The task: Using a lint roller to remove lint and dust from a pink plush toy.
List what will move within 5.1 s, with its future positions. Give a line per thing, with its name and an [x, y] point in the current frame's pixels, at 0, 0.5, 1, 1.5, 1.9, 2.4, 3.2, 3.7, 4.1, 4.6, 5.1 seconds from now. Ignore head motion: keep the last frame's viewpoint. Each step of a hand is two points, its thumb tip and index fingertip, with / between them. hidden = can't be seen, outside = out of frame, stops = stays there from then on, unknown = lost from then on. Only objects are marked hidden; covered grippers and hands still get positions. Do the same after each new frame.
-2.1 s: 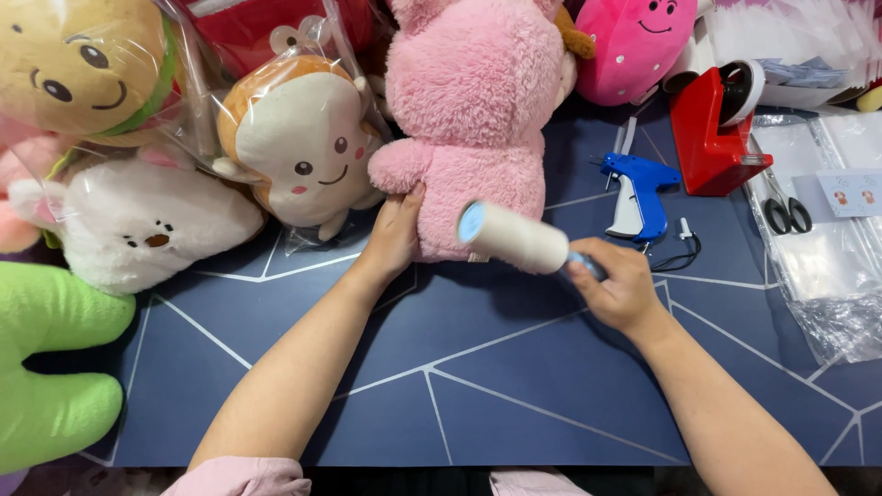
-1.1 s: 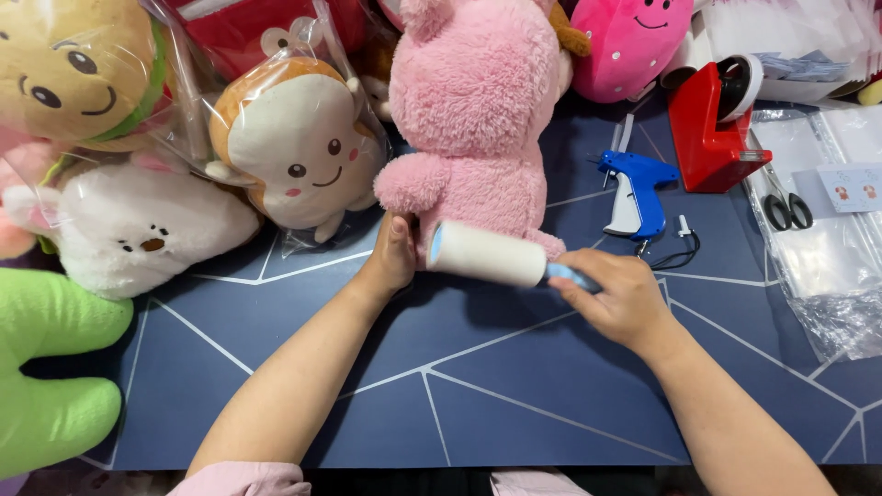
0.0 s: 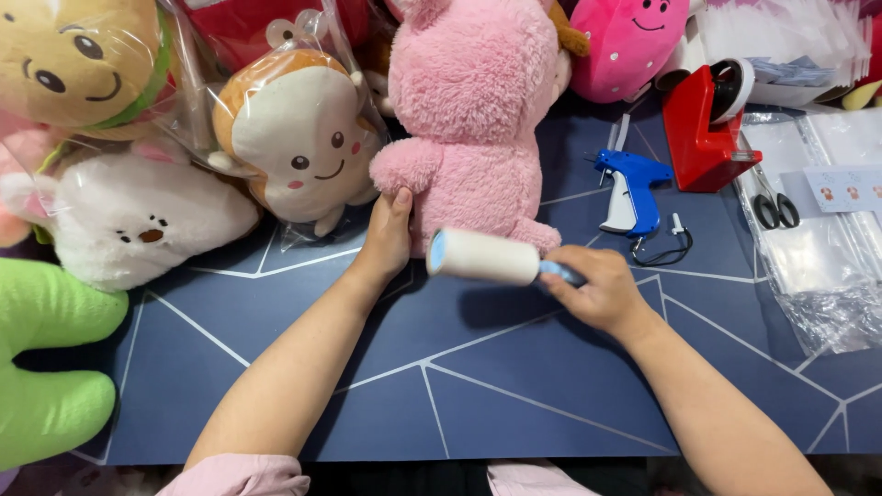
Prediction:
pink plush toy: [469, 131] [467, 128] [467, 129] [469, 129] [471, 129] [472, 132] [470, 137] [470, 137] [470, 138] [472, 137] [489, 158]
lint roller with blue handle: [493, 259] [474, 266] [527, 198] [520, 208] [491, 304] [499, 239] [540, 191] [549, 184] [556, 195] [509, 248] [562, 183]
left hand: [403, 187]/[424, 171] [407, 183]/[417, 167] [456, 201]/[430, 177] [434, 195]/[432, 169] [433, 192]/[433, 166] [430, 188]/[430, 163] [414, 193]/[419, 178] [418, 187]/[424, 180] [417, 172]/[432, 170] [407, 172]/[421, 169] [415, 170]/[448, 177]
right hand: [541, 277]/[544, 265] [524, 278]/[533, 275] [558, 242]/[565, 245] [558, 252]/[565, 256] [533, 301]/[545, 293] [538, 259]/[558, 274] [572, 235]/[573, 251] [581, 227]/[580, 242] [588, 231]/[580, 244] [554, 263]/[564, 270] [596, 225]/[579, 232]

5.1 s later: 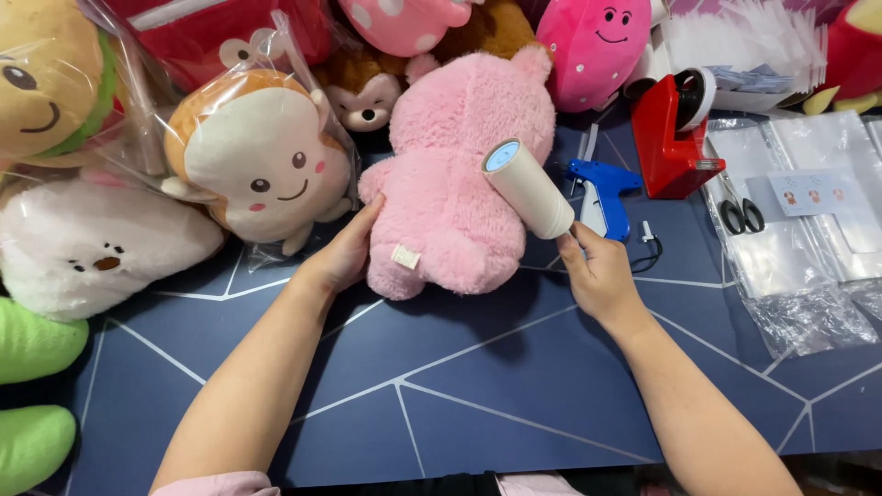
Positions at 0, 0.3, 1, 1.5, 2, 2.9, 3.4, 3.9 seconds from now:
pink plush toy: [459, 172] [453, 171] [457, 174] [456, 220] [459, 215] [454, 210] [447, 207] [447, 204]
lint roller with blue handle: [533, 194] [505, 235] [563, 230] [524, 188] [555, 168] [508, 199] stops
left hand: [383, 188]/[420, 192] [387, 214]/[395, 194] [383, 210]/[397, 191] [399, 221]/[416, 206] [393, 211]/[412, 203] [383, 196]/[407, 206] [366, 187]/[395, 206] [360, 176]/[392, 199]
right hand: [568, 236]/[552, 242] [538, 261]/[528, 265] [588, 264]/[588, 258] [557, 243]/[561, 240] [573, 222]/[571, 231] [540, 261]/[536, 264] stops

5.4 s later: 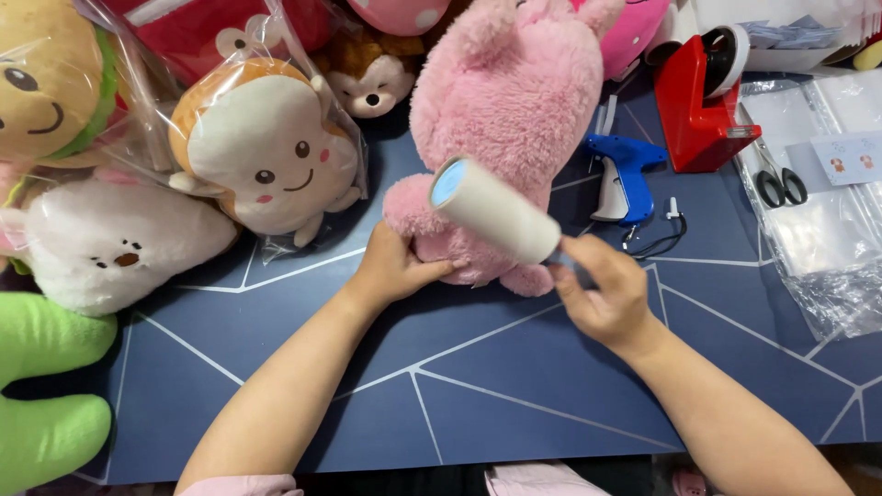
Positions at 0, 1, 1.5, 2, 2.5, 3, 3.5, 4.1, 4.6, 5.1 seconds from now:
pink plush toy: [493, 149] [498, 146] [496, 145] [499, 151] [495, 145] [463, 141] [456, 135] [453, 137] [450, 133] [451, 130]
lint roller with blue handle: [504, 218] [497, 208] [472, 228] [455, 259] [496, 227] [562, 170] [480, 267] [473, 256] [462, 235] [491, 194]
left hand: [458, 262]/[441, 212] [466, 268]/[442, 217] [469, 263]/[446, 221] [472, 261]/[446, 213] [474, 261]/[448, 201] [452, 236]/[426, 182] [387, 196]/[421, 178] [371, 179]/[413, 159] stops
right hand: [552, 268]/[558, 242] [543, 267]/[547, 242] [520, 279]/[521, 257] [516, 300]/[510, 278] [544, 280]/[547, 251] [594, 226]/[582, 234] [532, 277]/[536, 267] [523, 278]/[531, 276] [517, 282]/[515, 263] [535, 262]/[532, 241]

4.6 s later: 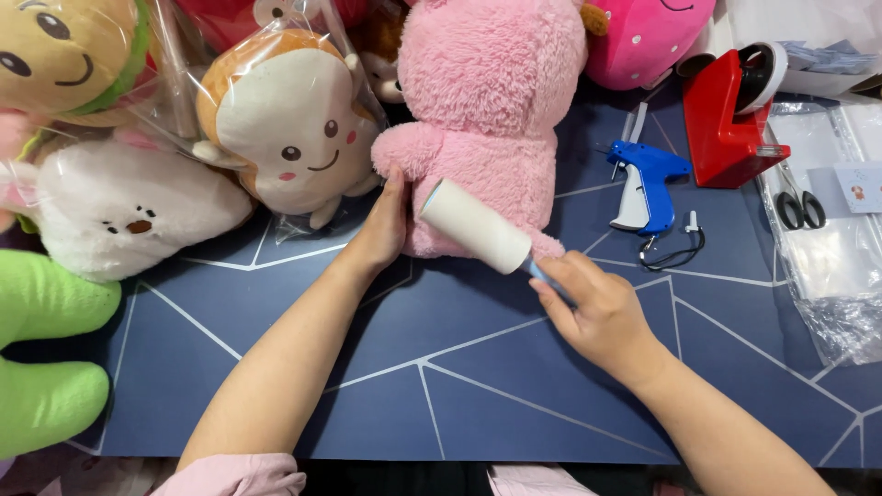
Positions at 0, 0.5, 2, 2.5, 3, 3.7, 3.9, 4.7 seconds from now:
lint roller with blue handle: [484, 231] [519, 192] [484, 230] [507, 210] [503, 214] [472, 256] [564, 173] [486, 239]
left hand: [407, 166]/[444, 147] [403, 164]/[440, 147] [389, 163]/[429, 140] [393, 195]/[426, 153] [395, 195]/[428, 149] [381, 164]/[426, 141] [406, 173]/[424, 153] [416, 175]/[440, 169]
right hand: [536, 284]/[536, 265] [558, 265]/[557, 243] [532, 281]/[529, 265] [553, 268]/[547, 250] [550, 278]/[544, 257] [530, 296]/[523, 281] [595, 241]/[590, 229] [527, 277]/[537, 280]

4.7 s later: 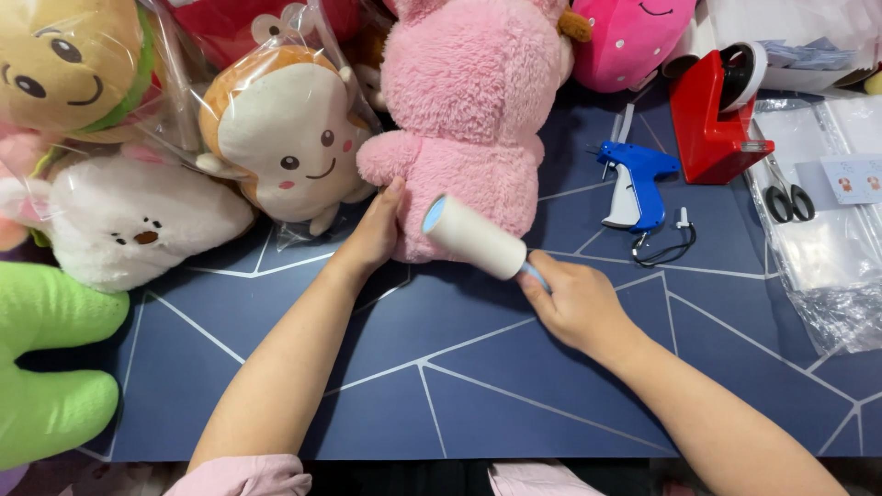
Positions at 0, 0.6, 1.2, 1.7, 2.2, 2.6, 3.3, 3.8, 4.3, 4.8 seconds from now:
pink plush toy: [469, 132] [494, 183] [502, 157] [499, 156] [507, 159] [493, 154] [472, 140] [468, 140] stops
lint roller with blue handle: [482, 241] [619, 137] [661, 127] [564, 198] [520, 225] [562, 177] [520, 215] [543, 183] [531, 199] [502, 208]
left hand: [412, 180]/[436, 174] [442, 231]/[447, 193] [466, 251]/[452, 187] [466, 245]/[457, 193] [474, 251]/[468, 192] [472, 245]/[461, 186] [407, 186]/[437, 184] [415, 190]/[441, 180] [418, 184]/[439, 176] [416, 184]/[433, 181]
right hand: [523, 277]/[533, 280] [630, 197]/[624, 222] [668, 195]/[648, 212] [590, 240]/[588, 249] [560, 262]/[569, 265] [585, 227]/[580, 229] [559, 249]/[575, 270] [587, 234]/[581, 236] [573, 240]/[570, 242] [551, 245]/[552, 240]

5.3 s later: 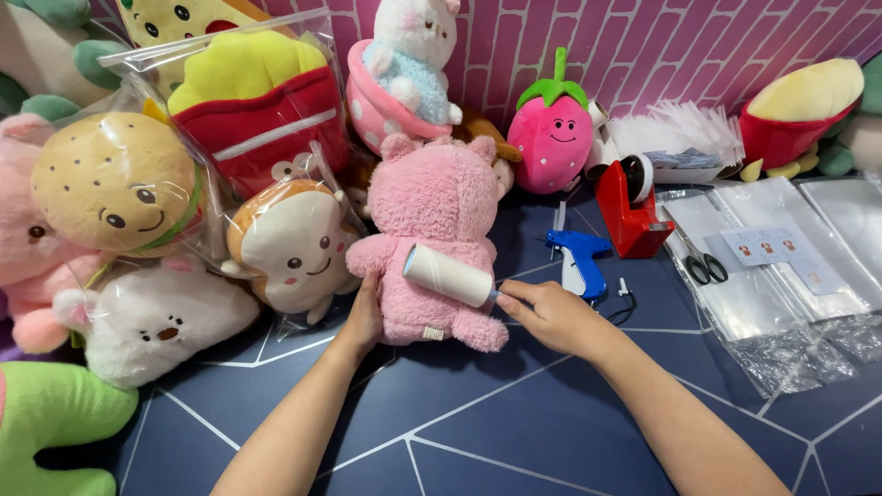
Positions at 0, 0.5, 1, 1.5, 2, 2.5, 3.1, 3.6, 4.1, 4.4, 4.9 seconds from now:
pink plush toy: [433, 240] [437, 236] [444, 248] [449, 236] [450, 233] [449, 240] [438, 242] [434, 240] [434, 238] [435, 238] [444, 234]
lint roller with blue handle: [456, 277] [469, 250] [485, 184] [510, 165] [440, 246] [470, 214] [475, 206] [493, 189] [442, 238] [474, 210] [455, 239]
left hand: [377, 266]/[398, 258] [395, 269]/[401, 253] [437, 325]/[420, 277] [446, 323]/[412, 267] [445, 314]/[417, 264] [448, 317]/[420, 271] [450, 327]/[428, 279] [440, 319]/[422, 279] [450, 324]/[431, 279] stops
right hand: [501, 294]/[495, 302] [525, 258]/[520, 273] [529, 239]/[528, 220] [553, 226]/[557, 203] [507, 285]/[495, 257] [512, 264]/[512, 254] [514, 256]/[518, 257] [536, 246]/[533, 248] [487, 278]/[501, 286] [522, 258]/[523, 264] [508, 280]/[513, 283]

